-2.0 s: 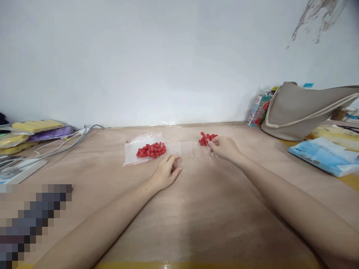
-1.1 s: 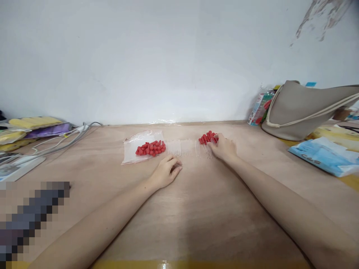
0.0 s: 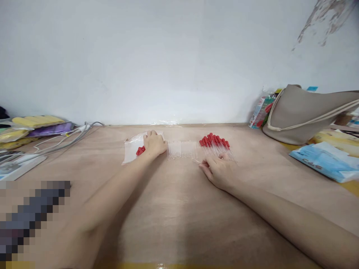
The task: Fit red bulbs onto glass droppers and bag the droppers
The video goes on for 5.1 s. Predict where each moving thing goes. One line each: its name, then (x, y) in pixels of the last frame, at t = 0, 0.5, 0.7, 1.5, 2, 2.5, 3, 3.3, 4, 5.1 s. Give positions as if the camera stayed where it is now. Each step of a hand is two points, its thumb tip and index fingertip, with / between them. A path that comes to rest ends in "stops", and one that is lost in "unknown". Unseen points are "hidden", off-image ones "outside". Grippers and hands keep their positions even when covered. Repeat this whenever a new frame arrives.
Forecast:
clear glass dropper tube: (199, 161) (198, 161) (199, 160) (191, 168) (191, 173) (188, 173) (204, 146) (201, 148) hidden hidden
red rubber bulb: hidden hidden (181, 151) (183, 168) (184, 173) (182, 173) (201, 138) (198, 141) stops
clear glass dropper tube: hidden hidden hidden hidden hidden hidden hidden hidden (193, 151) (200, 161)
left hand: (166, 141)/(162, 142) (169, 137)/(165, 136) (179, 150)/(178, 151) (183, 170)/(185, 171) (185, 175)/(186, 175) (185, 175)/(186, 173) (181, 171)/(180, 169) (180, 171)/(180, 170) (181, 171)/(181, 170) (163, 142)/(162, 141)
right hand: (203, 163)/(205, 165) (203, 163)/(202, 162) (203, 163)/(200, 162) (196, 170)/(193, 171) (196, 172)/(194, 174) (191, 172)/(192, 176) (204, 145)/(206, 152) (199, 143)/(203, 149) (195, 148)/(196, 149) (204, 163)/(199, 161)

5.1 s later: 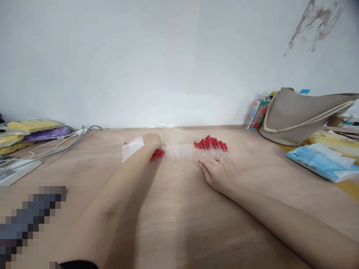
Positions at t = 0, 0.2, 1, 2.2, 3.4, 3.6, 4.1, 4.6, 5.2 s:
clear glass dropper tube: (199, 164) (198, 163) (190, 169) (188, 177) (200, 148) (200, 148) hidden hidden hidden
red rubber bulb: hidden hidden (179, 172) (179, 178) (198, 141) (198, 142) hidden hidden hidden
clear glass dropper tube: hidden hidden hidden hidden hidden hidden (191, 153) (197, 155) (198, 161)
left hand: (162, 145)/(160, 144) (164, 145)/(161, 143) (180, 174)/(183, 173) (183, 180)/(183, 180) (177, 175)/(177, 174) (177, 175)/(178, 174) (177, 175)/(178, 174) (161, 152)/(161, 153) (152, 146)/(156, 146)
right hand: (203, 166)/(197, 163) (202, 166)/(197, 164) (196, 172)/(194, 172) (194, 176)/(194, 180) (200, 146)/(202, 151) (199, 146)/(203, 151) (194, 152)/(194, 152) (199, 155)/(199, 156) (202, 164)/(199, 163)

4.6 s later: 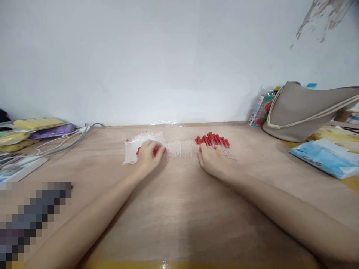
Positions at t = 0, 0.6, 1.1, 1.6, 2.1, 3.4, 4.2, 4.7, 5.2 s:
clear glass dropper tube: (199, 151) (199, 157) (199, 157) (191, 164) (189, 168) (199, 149) hidden hidden hidden
red rubber bulb: hidden (155, 140) (152, 131) (175, 168) (179, 167) (194, 141) hidden hidden hidden
clear glass dropper tube: hidden hidden hidden hidden hidden hidden (189, 150) (190, 142) (196, 160)
left hand: (162, 149)/(162, 149) (153, 143)/(157, 143) (154, 135)/(156, 132) (180, 170)/(174, 167) (181, 169)/(183, 169) (179, 171)/(180, 166) (179, 171)/(180, 170) (169, 158)/(168, 159) (155, 141)/(149, 142)
right hand: (201, 151)/(200, 152) (204, 161)/(200, 159) (204, 161)/(200, 159) (197, 167)/(195, 167) (195, 170)/(192, 172) (201, 148)/(204, 155) (191, 146)/(194, 148) (192, 145)/(194, 147) (203, 162)/(205, 164)

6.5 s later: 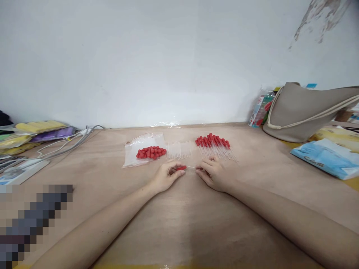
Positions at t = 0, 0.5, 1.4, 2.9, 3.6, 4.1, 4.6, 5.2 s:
clear glass dropper tube: (192, 168) (191, 174) (187, 173) hidden hidden hidden hidden hidden
red rubber bulb: (182, 167) (183, 175) (179, 173) hidden hidden hidden hidden hidden
clear glass dropper tube: hidden hidden hidden (190, 149) (196, 152) (203, 160) (200, 161) (192, 169)
red rubber bulb: hidden hidden hidden hidden hidden (137, 151) (170, 158) (182, 170)
left hand: (185, 171)/(186, 168) (186, 176)/(187, 176) (183, 175)/(184, 175) (182, 173)/(182, 171) (158, 148)/(157, 151) (144, 151)/(138, 148) (173, 159)/(174, 157) (187, 172)/(186, 171)
right hand: (198, 171)/(197, 171) (198, 173)/(195, 175) (188, 172)/(192, 179) (192, 145)/(195, 147) (199, 154)/(199, 156) (207, 162)/(206, 164) (205, 164)/(202, 163) (198, 171)/(196, 172)

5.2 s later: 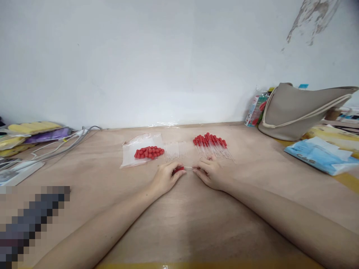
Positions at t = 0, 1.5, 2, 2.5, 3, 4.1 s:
red rubber bulb: (179, 169) (178, 173) (177, 171) (208, 137) hidden hidden
clear glass dropper tube: hidden hidden hidden hidden (187, 150) (202, 156)
left hand: (185, 171)/(184, 170) (185, 174)/(185, 175) (183, 172)/(183, 164) (181, 172)/(183, 164) (181, 172)/(183, 169) (137, 150)/(134, 153)
right hand: (196, 170)/(194, 171) (189, 171)/(190, 176) (188, 168)/(190, 174) (207, 141)/(209, 143) (189, 147)/(192, 148) (205, 163)/(202, 158)

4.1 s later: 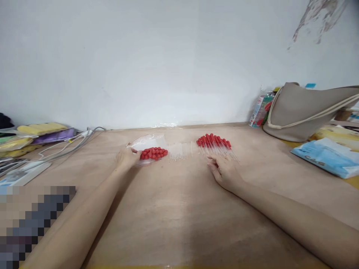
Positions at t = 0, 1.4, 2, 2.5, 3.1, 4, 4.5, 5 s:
clear glass dropper tube: (206, 157) (195, 169) (195, 174) (194, 173) (197, 149) stops
red rubber bulb: (136, 152) (186, 168) (187, 175) (186, 174) (196, 141) stops
clear glass dropper tube: hidden hidden hidden hidden hidden (189, 148) (203, 160) (199, 165)
left hand: (141, 151)/(137, 154) (187, 170)/(189, 170) (190, 177)/(191, 176) (188, 176)/(190, 173) (185, 173)/(185, 171) (181, 168)/(181, 167) (143, 152)/(139, 153) (140, 152)/(137, 150)
right hand: (209, 164)/(206, 159) (201, 171)/(198, 173) (201, 173)/(202, 177) (198, 173)/(202, 179) (196, 142)/(200, 148) (194, 149)/(194, 149) (209, 166)/(204, 160) (206, 168)/(205, 169)

